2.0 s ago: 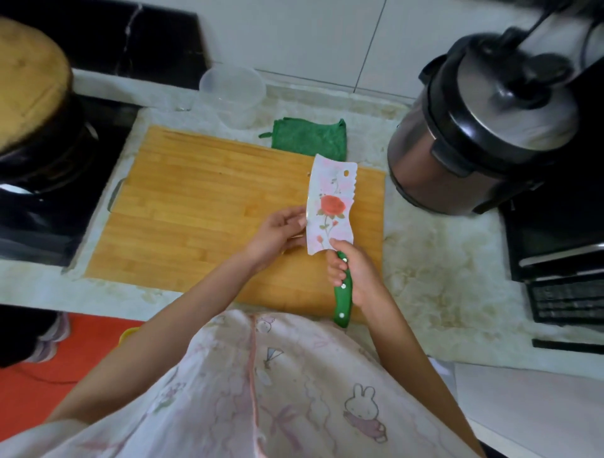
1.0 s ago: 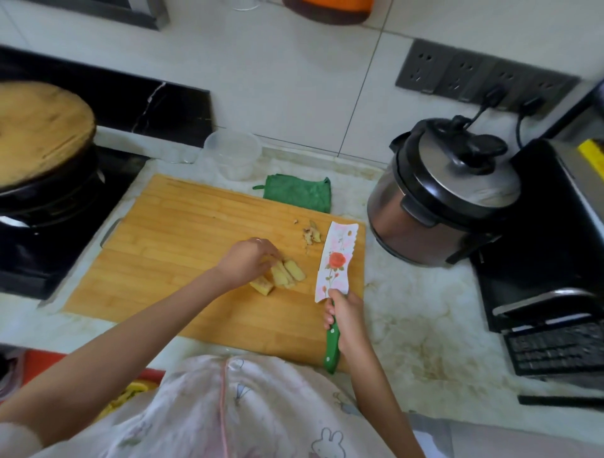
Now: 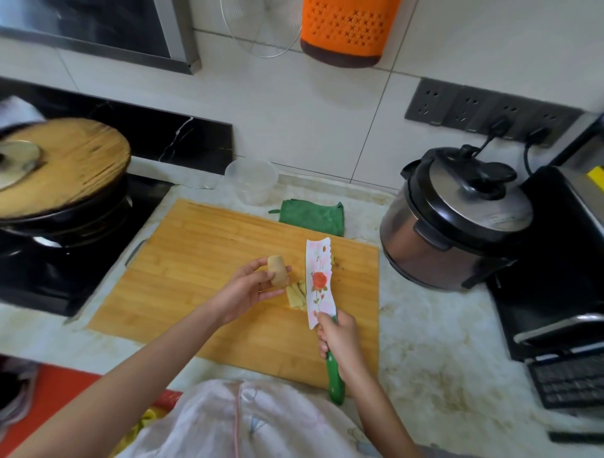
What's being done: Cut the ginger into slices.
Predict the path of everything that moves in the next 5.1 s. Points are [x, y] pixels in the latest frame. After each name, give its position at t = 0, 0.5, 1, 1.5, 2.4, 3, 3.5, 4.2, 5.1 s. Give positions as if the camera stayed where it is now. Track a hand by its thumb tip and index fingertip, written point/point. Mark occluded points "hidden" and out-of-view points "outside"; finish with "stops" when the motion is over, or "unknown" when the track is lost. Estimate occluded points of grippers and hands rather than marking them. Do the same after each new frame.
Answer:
floral cleaver with green handle: [322, 298] [314, 299] [303, 311] [285, 309] [277, 315] [277, 317] [279, 315] [281, 315] [283, 310]
chunk of ginger: [277, 271] [273, 289] [270, 309] [270, 307] [266, 306] hidden hidden [269, 310] [270, 306]
left hand: [275, 274]/[281, 261] [277, 295]/[283, 279] [265, 307]/[264, 295] [267, 310]/[265, 295] [266, 309]/[258, 300] [263, 312]/[262, 298] [264, 311]/[263, 297] stops
right hand: [319, 316]/[321, 323] [315, 316]/[308, 318] [307, 329]/[299, 329] [293, 330]/[286, 332] [292, 336]/[286, 310] [296, 338]/[289, 307] [297, 337]/[291, 307] [296, 336]/[289, 309] [294, 333]/[289, 320]

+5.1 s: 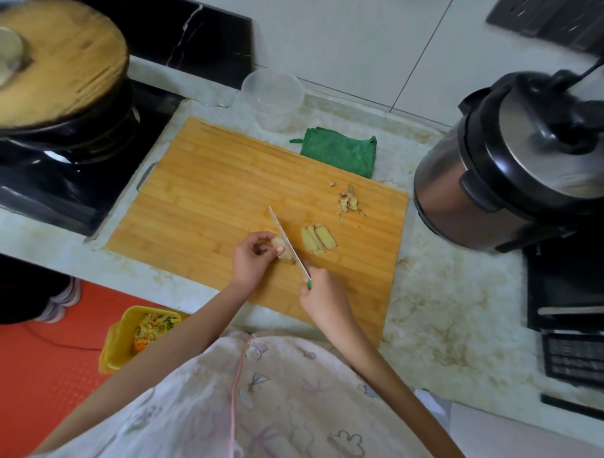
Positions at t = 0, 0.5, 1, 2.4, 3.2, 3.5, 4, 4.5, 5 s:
right hand: [305, 281]/[301, 266] [306, 275]/[300, 281] [310, 284]/[305, 286] [316, 280]/[316, 293] [311, 285]/[302, 254] [314, 286]/[306, 254] [311, 288]/[303, 258] stops

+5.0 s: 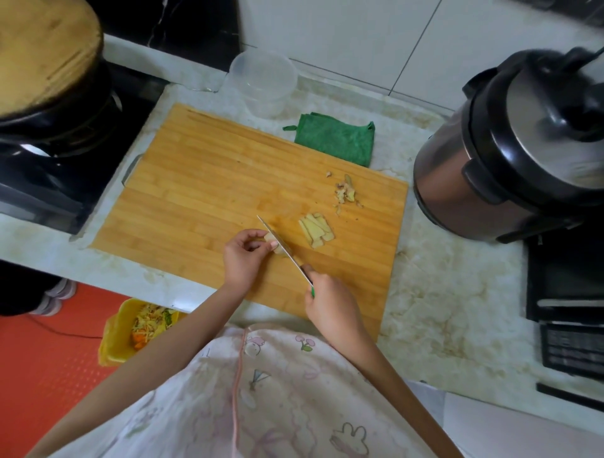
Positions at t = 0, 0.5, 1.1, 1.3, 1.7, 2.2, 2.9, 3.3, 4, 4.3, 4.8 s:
floral cleaver with green handle: [292, 259] [289, 251] [288, 247] [295, 251] [295, 250] [291, 244] [293, 239] [318, 242] [326, 247] [302, 258] [296, 261]
left hand: [271, 244]/[264, 235] [275, 244]/[265, 236] [278, 245]/[268, 240] [278, 245]/[267, 240] [279, 245]/[268, 239] [279, 245]/[269, 238] [276, 248]/[268, 238] [276, 248]/[279, 230] [268, 250]/[267, 238] [266, 252]/[263, 239] [266, 247]/[262, 235]
right hand: [309, 283]/[298, 258] [306, 276]/[298, 275] [306, 269]/[297, 265] [312, 277]/[304, 279] [312, 271]/[306, 276] [307, 267]/[298, 265] [312, 261]/[306, 264] [328, 262]/[321, 264] [333, 269]/[326, 266] [319, 281]/[311, 262] [314, 286]/[305, 256]

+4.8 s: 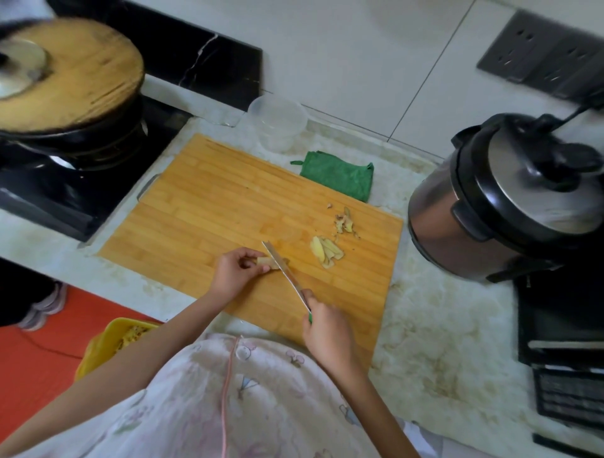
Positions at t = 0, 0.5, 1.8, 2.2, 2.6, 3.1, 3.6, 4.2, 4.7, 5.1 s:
floral cleaver with green handle: [293, 282] [292, 275] [295, 273] [294, 270] [291, 267] [297, 255] [295, 292] [285, 270] [271, 276] [264, 276]
chunk of ginger: [269, 263] [270, 263] [270, 264] [270, 265] [270, 264] [248, 254] [242, 254] [252, 273] [253, 268] [246, 270]
left hand: [265, 269]/[262, 256] [265, 271]/[261, 258] [265, 273]/[261, 259] [263, 273]/[261, 258] [264, 272]/[262, 258] [241, 264]/[238, 249] [245, 277]/[237, 254] [244, 282]/[246, 263] [248, 273]/[245, 261] [246, 276]/[238, 272]
right hand: [308, 308]/[302, 278] [307, 299]/[301, 280] [306, 295]/[301, 284] [304, 294]/[300, 300] [299, 291]/[294, 282] [305, 273]/[298, 280] [305, 308]/[307, 321] [297, 290]/[302, 304] [286, 297]/[277, 272] [288, 300]/[276, 267]

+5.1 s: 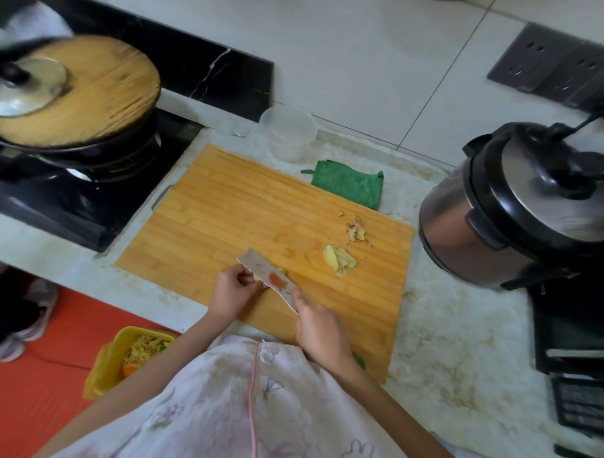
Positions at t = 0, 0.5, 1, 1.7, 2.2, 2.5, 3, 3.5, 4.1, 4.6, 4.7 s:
floral cleaver with green handle: [281, 286] [276, 279] [273, 278] [278, 286] [274, 276] [280, 272] [306, 276] [300, 250] [347, 209] [357, 224] [362, 230]
chunk of ginger: [261, 280] [264, 277] [265, 279] [268, 287] [270, 285] [272, 284] [257, 279] [251, 270] [252, 266] [259, 265] [260, 266]
left hand: [261, 285]/[254, 282] [266, 285]/[258, 276] [268, 289]/[258, 281] [265, 295]/[258, 290] [266, 296]/[257, 291] [268, 295]/[258, 290] [250, 289]/[240, 284] [246, 280]/[237, 275] [248, 278]/[239, 273] [255, 276]/[246, 273] [255, 278]/[246, 274]
right hand: [306, 310]/[292, 277] [304, 300]/[291, 271] [302, 301]/[289, 272] [305, 309]/[293, 280] [297, 299]/[289, 269] [296, 293]/[292, 269] [314, 293]/[311, 299] [313, 261]/[315, 262] [357, 224]/[352, 225] [365, 236]/[374, 244] [371, 243]/[381, 249]

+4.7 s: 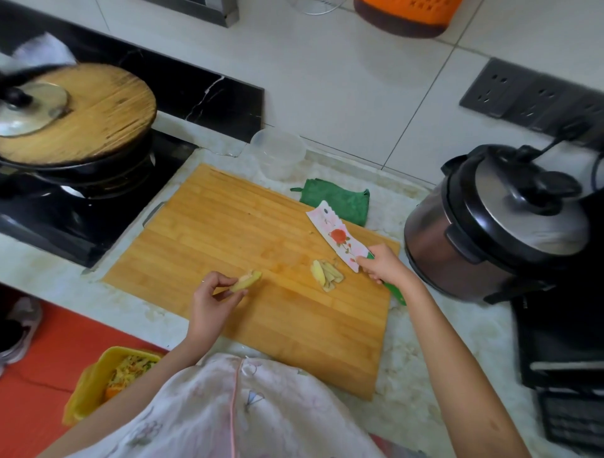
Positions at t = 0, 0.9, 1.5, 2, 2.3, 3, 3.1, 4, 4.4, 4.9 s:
floral cleaver with green handle: [347, 245] [324, 274] [329, 277] [350, 259] [345, 260] [353, 242] [335, 234] [342, 248] [295, 282] [284, 297]
chunk of ginger: [246, 280] [256, 279] [260, 281] [260, 280] [256, 280] [256, 281] [256, 281] [252, 289] [247, 296] [254, 287]
left hand: [242, 292]/[233, 288] [251, 290]/[253, 275] [255, 291]/[260, 275] [255, 289]/[258, 275] [251, 289]/[252, 274] [250, 289]/[252, 275] [251, 290]/[253, 276] [249, 287]/[239, 293] [248, 312]/[257, 280] [254, 303]/[251, 274]
right hand: [356, 258]/[365, 263] [340, 289]/[341, 302] [347, 287]/[334, 274] [361, 273]/[368, 278] [355, 273]/[358, 279] [363, 256]/[364, 262] [344, 250]/[340, 254] [340, 267]/[339, 270] [297, 303]/[294, 306] [288, 318]/[281, 322]

